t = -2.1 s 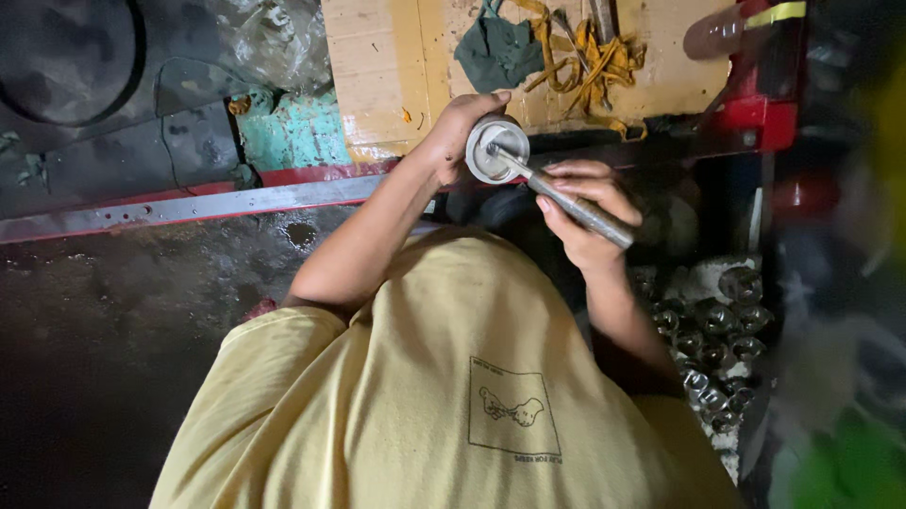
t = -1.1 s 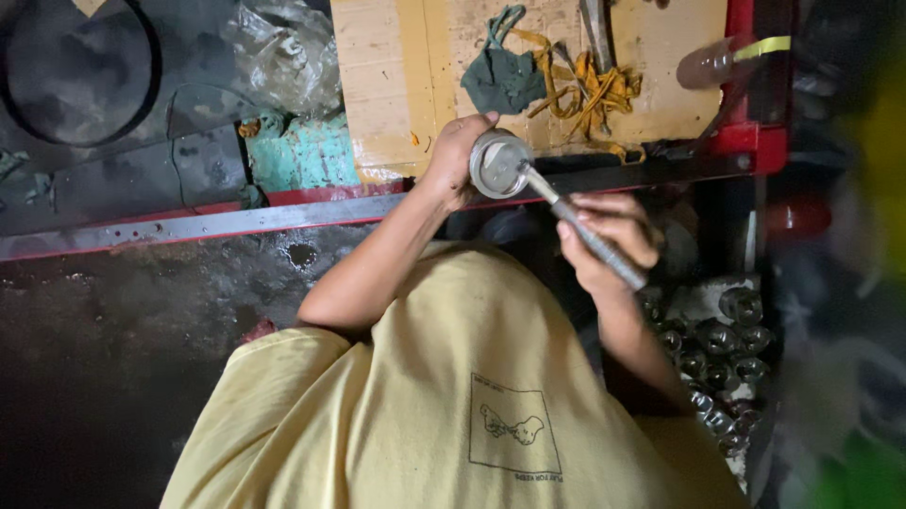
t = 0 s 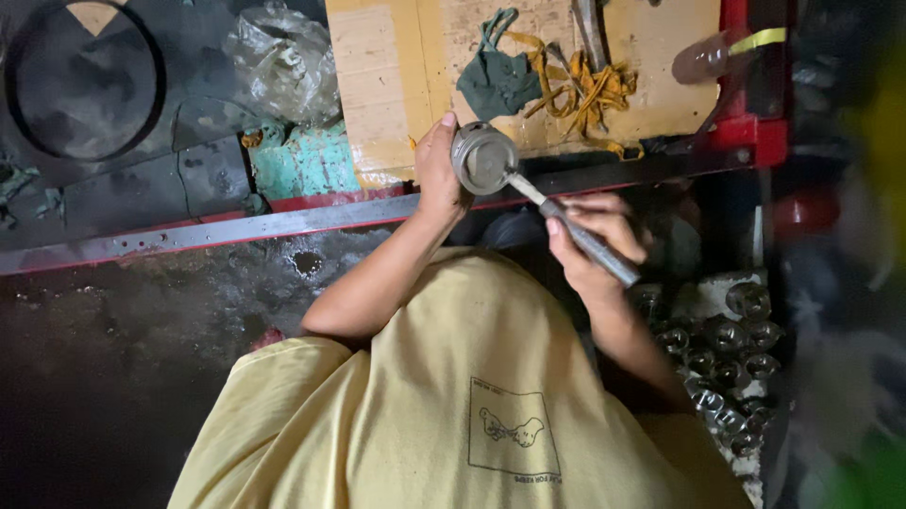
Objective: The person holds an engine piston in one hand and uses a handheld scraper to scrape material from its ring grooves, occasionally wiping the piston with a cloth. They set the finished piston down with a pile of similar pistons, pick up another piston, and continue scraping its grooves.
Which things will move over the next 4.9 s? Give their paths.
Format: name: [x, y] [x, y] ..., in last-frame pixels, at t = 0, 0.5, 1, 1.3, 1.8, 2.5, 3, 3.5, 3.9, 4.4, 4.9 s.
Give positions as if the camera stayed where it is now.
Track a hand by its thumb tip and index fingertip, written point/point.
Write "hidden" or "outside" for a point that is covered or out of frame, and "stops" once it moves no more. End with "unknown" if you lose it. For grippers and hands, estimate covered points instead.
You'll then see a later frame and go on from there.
metal engine piston: [484, 158] [483, 158] [480, 158] [481, 158] [479, 158] [478, 160] [484, 160] [478, 162] [465, 152] [460, 148] [466, 151]
thick-handled scraper: [573, 230] [557, 242] [552, 248] [544, 251] [547, 240] [547, 238] [556, 229] [543, 230] [595, 162] [572, 100] [561, 112]
left hand: [445, 115]/[461, 135] [445, 115]/[463, 131] [444, 118]/[460, 132] [446, 119]/[458, 137] [441, 115]/[457, 137] [442, 115]/[459, 130] [450, 115]/[463, 132] [448, 117]/[463, 136] [442, 114]/[478, 122] [446, 99]/[473, 112] [453, 105]/[478, 117]
right hand: [542, 225]/[566, 232] [535, 227]/[560, 232] [534, 230]/[557, 234] [530, 232]/[553, 237] [527, 226]/[550, 230] [524, 227]/[545, 229] [529, 223]/[552, 231] [523, 224]/[542, 224] [611, 175]/[613, 154] [571, 107]/[584, 95] [560, 102]/[570, 88]

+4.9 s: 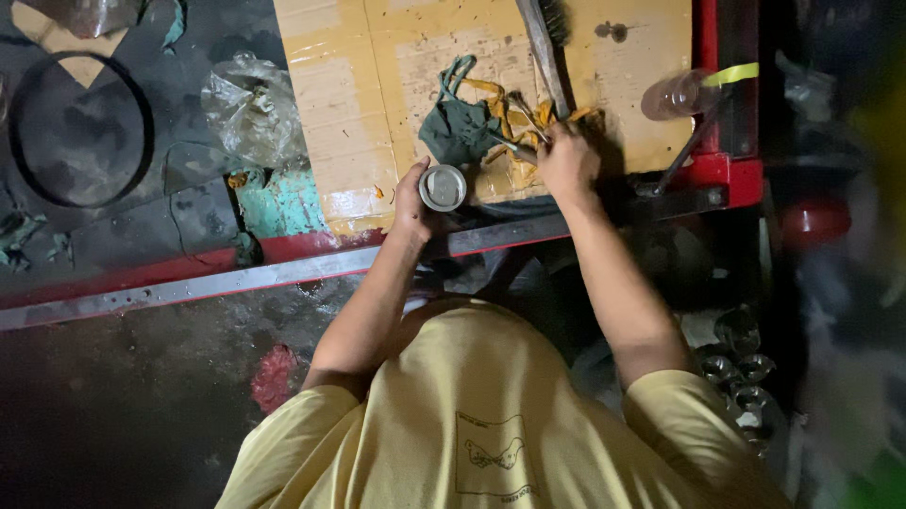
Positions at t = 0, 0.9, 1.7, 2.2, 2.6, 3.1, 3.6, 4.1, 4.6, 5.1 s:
metal engine piston: [442, 188] [439, 190] [450, 203] [461, 210] [458, 210] stops
thin metal scraper: [535, 124] [541, 135] [499, 259] [487, 268] [490, 271] [528, 258] [506, 298] [504, 306] [508, 299] [505, 312]
yellow-orange rag: [545, 120] [509, 112] stops
left hand: [425, 144]/[452, 154] [422, 153]/[443, 163] [434, 165]/[446, 178] [448, 171]/[446, 193] [443, 173]/[450, 191] [436, 171]/[439, 195] [419, 166]/[427, 188] [417, 164]/[429, 182] [419, 167]/[432, 188] [422, 167]/[438, 181]
right hand: [535, 135]/[544, 120] [570, 155]/[565, 134] [533, 256]/[519, 237] [532, 272]/[520, 250] [521, 252]/[552, 199] [496, 246]/[506, 243] [489, 256]/[496, 263] [488, 259]/[498, 269] stops

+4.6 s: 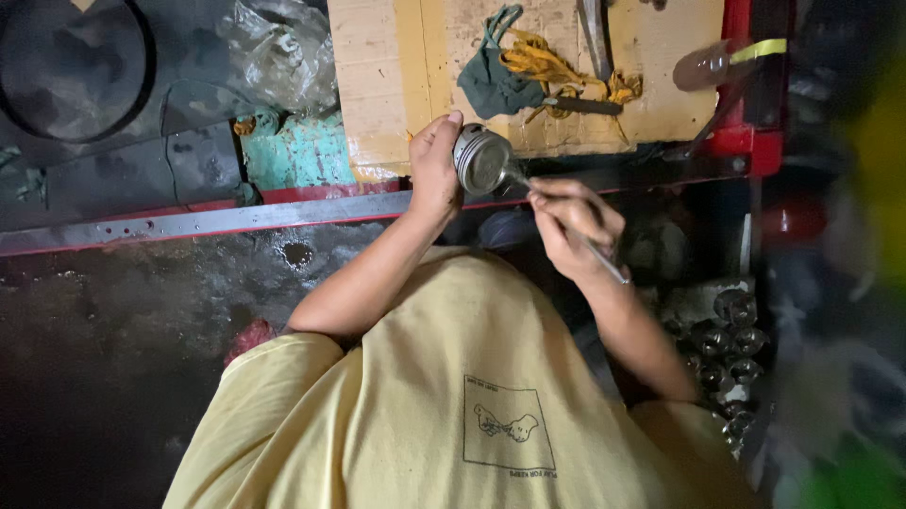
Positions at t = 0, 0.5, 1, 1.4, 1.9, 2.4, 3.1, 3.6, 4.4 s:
metal engine piston: [481, 160] [483, 159] [482, 160] [487, 168] [490, 180] [500, 177] [496, 170] stops
thin metal scraper: [566, 226] [562, 240] [563, 248] [571, 243] [599, 210] [616, 191] [596, 205] [602, 195] [609, 196]
left hand: [454, 116]/[465, 138] [455, 117]/[470, 132] [462, 118]/[470, 135] [469, 127]/[479, 143] [479, 130]/[477, 159] [490, 129]/[491, 156] [485, 124]/[485, 150] [478, 119]/[481, 140] [482, 125]/[489, 145]
right hand: [528, 202]/[544, 220] [528, 204]/[543, 216] [532, 215]/[544, 229] [534, 219]/[547, 225] [546, 208]/[568, 197] [560, 197]/[587, 188] [550, 201]/[575, 195] [552, 192]/[580, 186] [557, 193]/[588, 187]

